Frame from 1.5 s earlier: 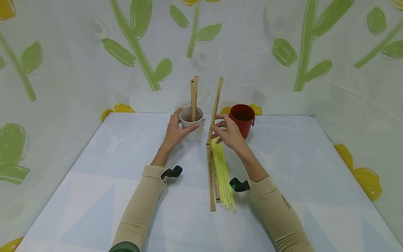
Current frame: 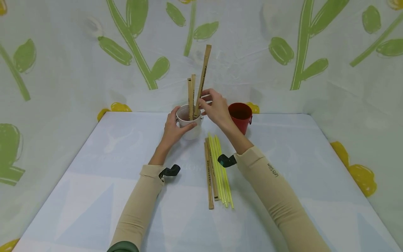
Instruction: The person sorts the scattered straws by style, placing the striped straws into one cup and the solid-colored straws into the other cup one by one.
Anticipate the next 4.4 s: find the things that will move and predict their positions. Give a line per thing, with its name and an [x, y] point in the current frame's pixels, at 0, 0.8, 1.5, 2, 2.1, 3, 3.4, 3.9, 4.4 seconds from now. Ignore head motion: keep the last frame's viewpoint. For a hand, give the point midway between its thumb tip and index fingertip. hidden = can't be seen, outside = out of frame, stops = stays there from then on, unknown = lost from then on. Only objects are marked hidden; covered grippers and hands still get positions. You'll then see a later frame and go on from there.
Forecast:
brown paper-wrapped straw: [203, 80] [197, 86] [192, 102] stops
right hand: [197, 97] [194, 100] [194, 103] [196, 108] [196, 109] [208, 128] [206, 135] [204, 147] [206, 155]

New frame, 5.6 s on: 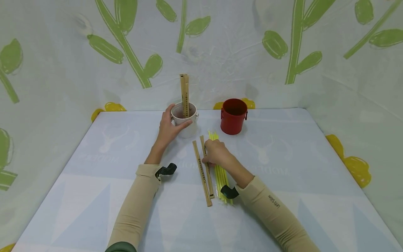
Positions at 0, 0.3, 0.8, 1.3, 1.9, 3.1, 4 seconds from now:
brown paper-wrapped straw: [207, 165] [207, 166] [206, 166] [208, 166] [208, 160] [207, 135] [210, 134]
right hand: [202, 159] [202, 158] [201, 158] [201, 157] [201, 151] [204, 130] [208, 129]

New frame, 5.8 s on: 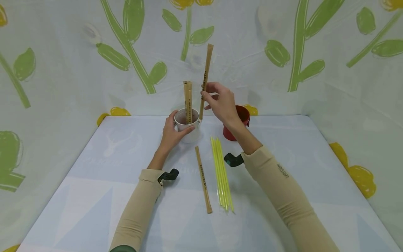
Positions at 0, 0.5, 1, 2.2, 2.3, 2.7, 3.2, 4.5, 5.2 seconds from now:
brown paper-wrapped straw: [205, 82] [204, 84] [202, 90] [193, 104] stops
right hand: [200, 90] [199, 91] [197, 96] [194, 103] [195, 103] [196, 107] [196, 117] [195, 144] [196, 154]

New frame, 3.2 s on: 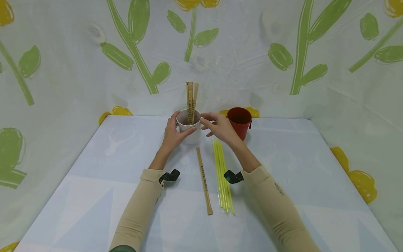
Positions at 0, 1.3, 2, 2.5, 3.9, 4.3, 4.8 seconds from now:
right hand: [199, 118] [197, 144] [197, 155] [196, 166] [199, 175] stops

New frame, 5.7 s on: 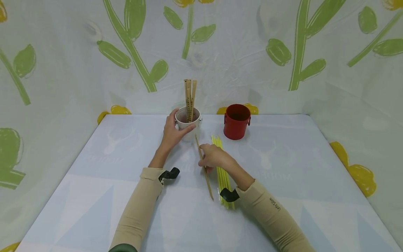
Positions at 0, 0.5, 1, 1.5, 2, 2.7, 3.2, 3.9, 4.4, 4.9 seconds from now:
brown paper-wrapped straw: [204, 167] [205, 156] [205, 148] [205, 146] [205, 135] [206, 101] [205, 82] [199, 93] [198, 103] [195, 102]
right hand: [197, 157] [201, 145] [201, 140] [200, 139] [201, 132] [203, 100] [201, 86] [196, 96] [196, 105] [196, 115]

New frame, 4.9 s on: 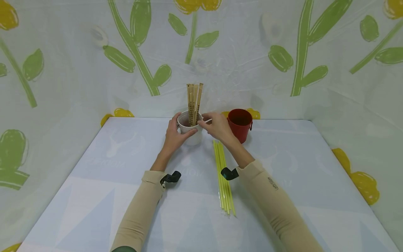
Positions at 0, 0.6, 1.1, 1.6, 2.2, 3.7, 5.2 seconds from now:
yellow plastic straw: hidden hidden hidden hidden hidden [219, 175] [206, 171]
left hand: [187, 121] [187, 121] [187, 121] [187, 121] [196, 118] [215, 159] [208, 164]
right hand: [198, 119] [204, 135] [227, 116] [241, 116] [238, 119] [236, 122] [237, 122]

